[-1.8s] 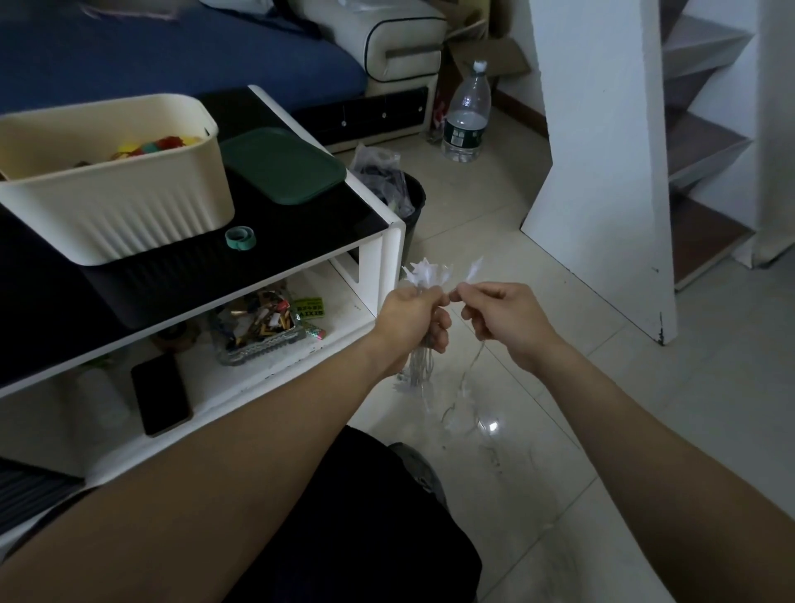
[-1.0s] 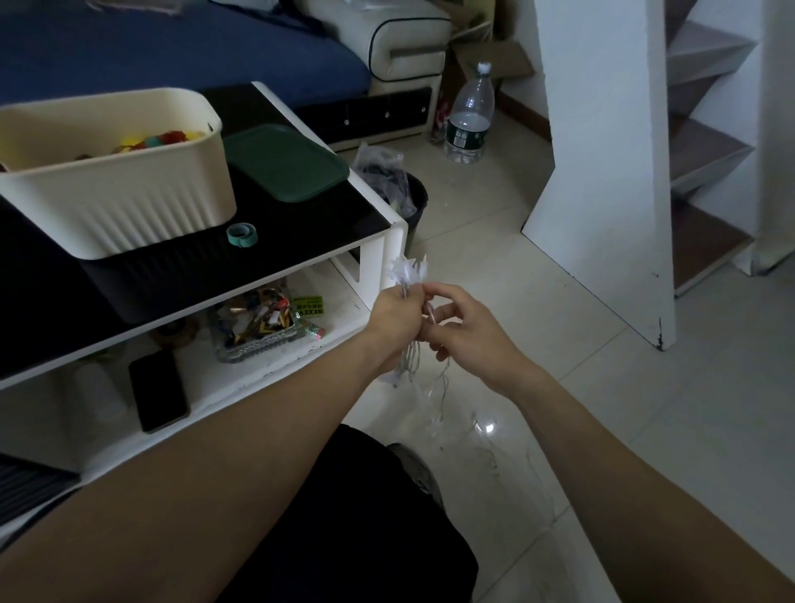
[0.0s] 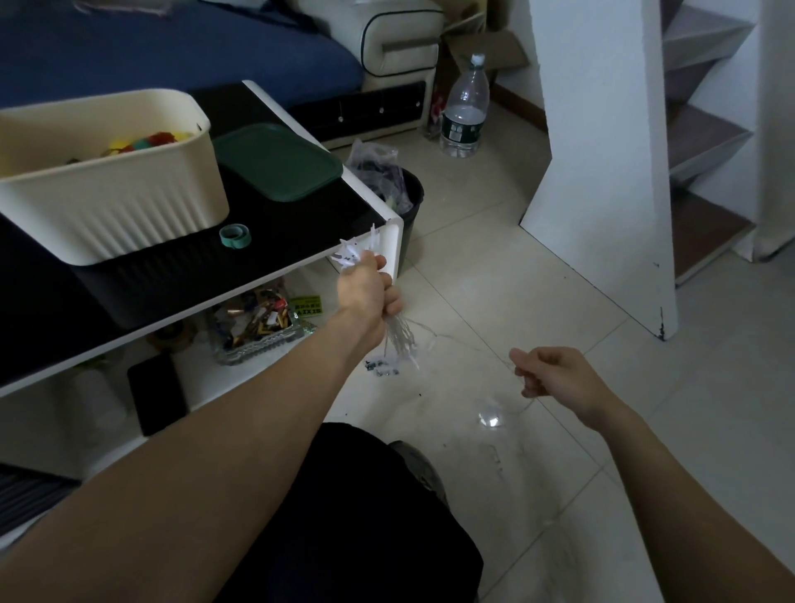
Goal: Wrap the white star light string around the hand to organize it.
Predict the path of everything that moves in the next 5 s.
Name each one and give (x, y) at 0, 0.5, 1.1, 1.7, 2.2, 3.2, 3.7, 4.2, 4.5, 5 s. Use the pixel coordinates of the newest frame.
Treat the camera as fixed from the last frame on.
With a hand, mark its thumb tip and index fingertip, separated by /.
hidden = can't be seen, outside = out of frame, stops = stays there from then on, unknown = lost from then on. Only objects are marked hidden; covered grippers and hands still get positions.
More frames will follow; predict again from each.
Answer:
white star light string: (379, 292) (391, 301) (419, 324) (426, 319) (409, 317) (393, 315) (367, 313) (363, 316) (380, 318) (388, 319)
left hand: (370, 259)/(385, 267) (396, 280)/(404, 281) (439, 305)/(443, 312) (445, 292)/(454, 308) (426, 290)/(431, 316) (397, 284)/(405, 289) (365, 282)/(378, 280) (367, 287)/(382, 281) (393, 285)/(400, 290) (403, 287)/(409, 290)
right hand: (508, 350)/(523, 379) (508, 342)/(501, 342) (439, 297)/(457, 298) (452, 300)/(455, 304) (433, 305)/(414, 284) (526, 383)/(543, 418) (546, 433)/(575, 437) (567, 320)/(554, 341) (524, 245)/(512, 268) (473, 294)/(471, 299)

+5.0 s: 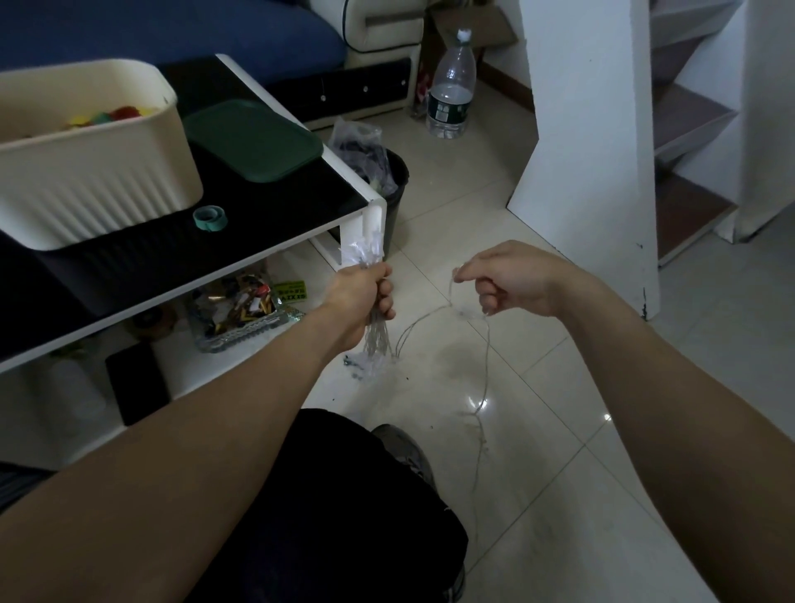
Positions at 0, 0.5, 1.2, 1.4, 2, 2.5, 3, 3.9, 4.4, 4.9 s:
white star light string: (370, 302) (389, 311) (386, 272) (390, 273) (408, 280) (413, 293) (390, 288) (460, 391) (500, 462) (497, 512)
left hand: (385, 269)/(392, 272) (406, 285)/(417, 293) (385, 245)/(393, 261) (393, 252)/(396, 263) (415, 247)/(431, 264) (423, 248)/(444, 265) (396, 252)/(410, 266) (486, 361)/(495, 375) (545, 440)/(548, 461) (540, 483)/(549, 502)
right hand: (456, 275)/(454, 281) (448, 256)/(438, 268) (433, 251)/(442, 236) (424, 258)/(431, 245) (419, 243)/(424, 236) (430, 241)/(426, 256) (488, 315)/(467, 289) (544, 447)/(542, 457) (537, 592)/(548, 596) outside

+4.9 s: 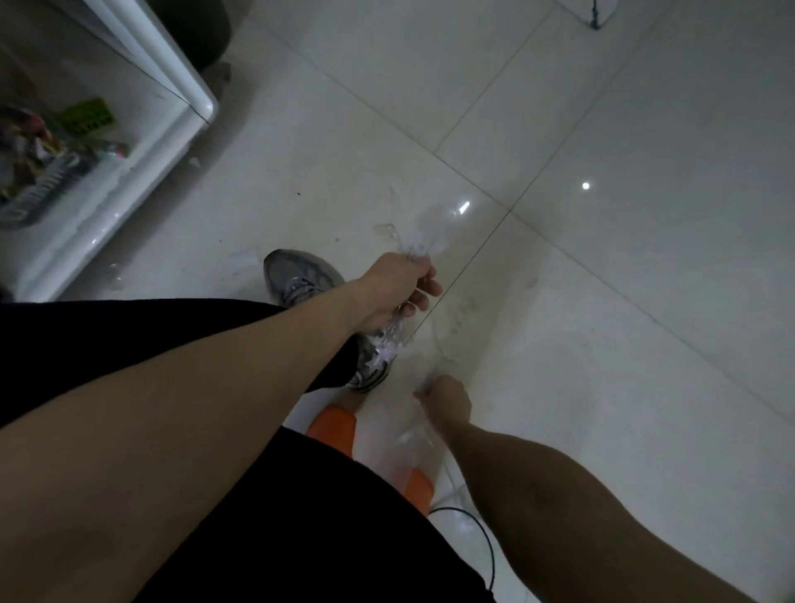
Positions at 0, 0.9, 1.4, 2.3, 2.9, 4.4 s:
white star light string: (400, 302) (364, 228) (130, 30) (0, 17) outside outside
left hand: (423, 262)/(429, 277) (373, 189)/(383, 201) outside outside outside outside
right hand: (414, 396)/(426, 394) (435, 130)/(441, 146) outside (151, 165)/(153, 138) (266, 97)/(288, 108) outside

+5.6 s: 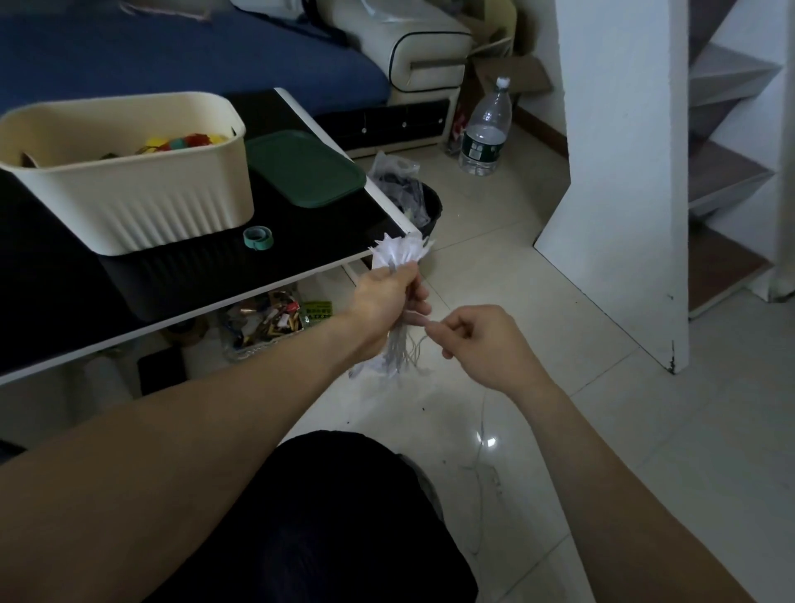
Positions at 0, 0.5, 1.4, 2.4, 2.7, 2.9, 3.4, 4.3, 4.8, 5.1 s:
white star light string: (397, 307) (381, 331) (401, 323) (393, 313) (382, 298) (378, 293) (391, 309) (429, 358) (426, 363) (419, 361)
left hand: (413, 267)/(420, 285) (405, 295)/(404, 308) (426, 285)/(434, 305) (409, 271)/(412, 287) (388, 253)/(394, 274) (370, 247)/(388, 264) (391, 262)/(403, 278) (449, 326)/(453, 332) (446, 332)/(449, 340) (439, 330)/(443, 338)
right hand: (426, 322)/(437, 342) (397, 346)/(429, 304) (435, 292)/(427, 299) (414, 334)/(423, 268) (451, 362)/(445, 348) (459, 383)/(464, 375) (498, 372)/(491, 380) (451, 395)/(467, 378) (481, 487)/(492, 514) (512, 426)/(511, 443)

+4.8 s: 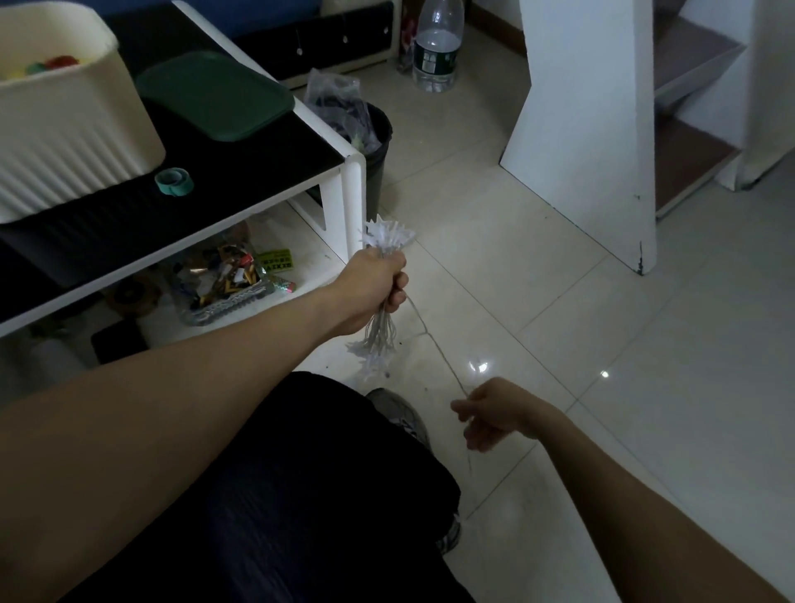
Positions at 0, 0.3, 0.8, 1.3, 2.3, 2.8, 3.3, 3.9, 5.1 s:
white star light string: (383, 293) (376, 293) (372, 302) (375, 317) (455, 352) (469, 383) (469, 388) (462, 371) (461, 378)
left hand: (397, 258)/(399, 265) (389, 257)/(394, 264) (389, 268)/(393, 271) (394, 284)/(398, 291) (459, 324)/(478, 329) (487, 354)/(495, 367) (488, 347)/(494, 366) (474, 325)/(486, 344) (476, 330)/(485, 350)
right hand: (453, 405)/(466, 427) (479, 344)/(479, 360) (487, 300)/(476, 312) (439, 303)/(443, 332) (490, 316)/(468, 314) (494, 349)/(493, 367) (490, 362)/(495, 360) (494, 390)/(494, 359) (512, 514)/(523, 554)

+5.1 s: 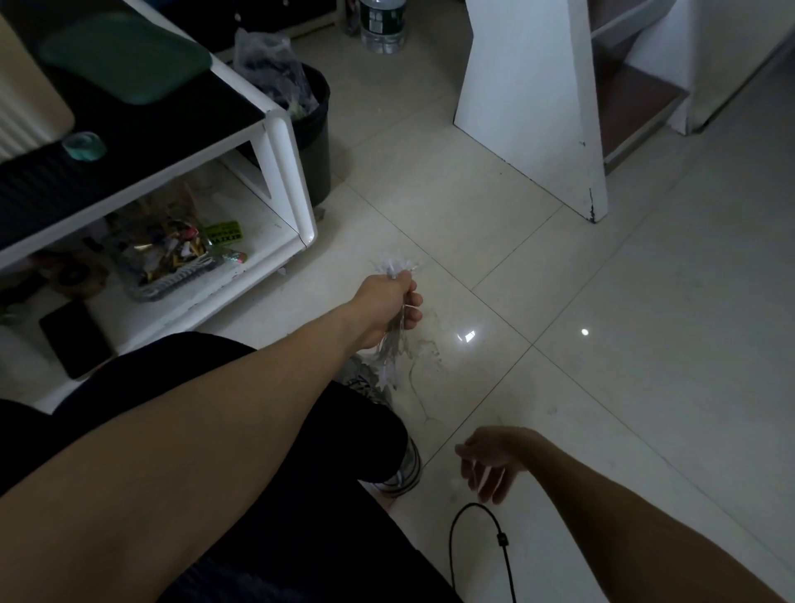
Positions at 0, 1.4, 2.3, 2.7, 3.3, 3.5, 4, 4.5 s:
white star light string: (393, 320) (435, 399) (476, 433) (476, 436) (471, 445) (464, 449) (444, 413) (449, 384)
left hand: (405, 273)/(413, 290) (470, 388)/(468, 398) (504, 443)/(489, 446) (495, 454)/(485, 449) (511, 450)/(500, 458) (507, 433)/(501, 453) (478, 390)/(476, 404) (476, 351)/(478, 374)
right hand: (459, 446)/(469, 479) (473, 466)/(473, 452) (492, 471)/(484, 452) (505, 479)/(501, 479) (517, 455)/(512, 447) (514, 447)/(532, 433) (530, 442)/(551, 450) (552, 563)/(549, 568)

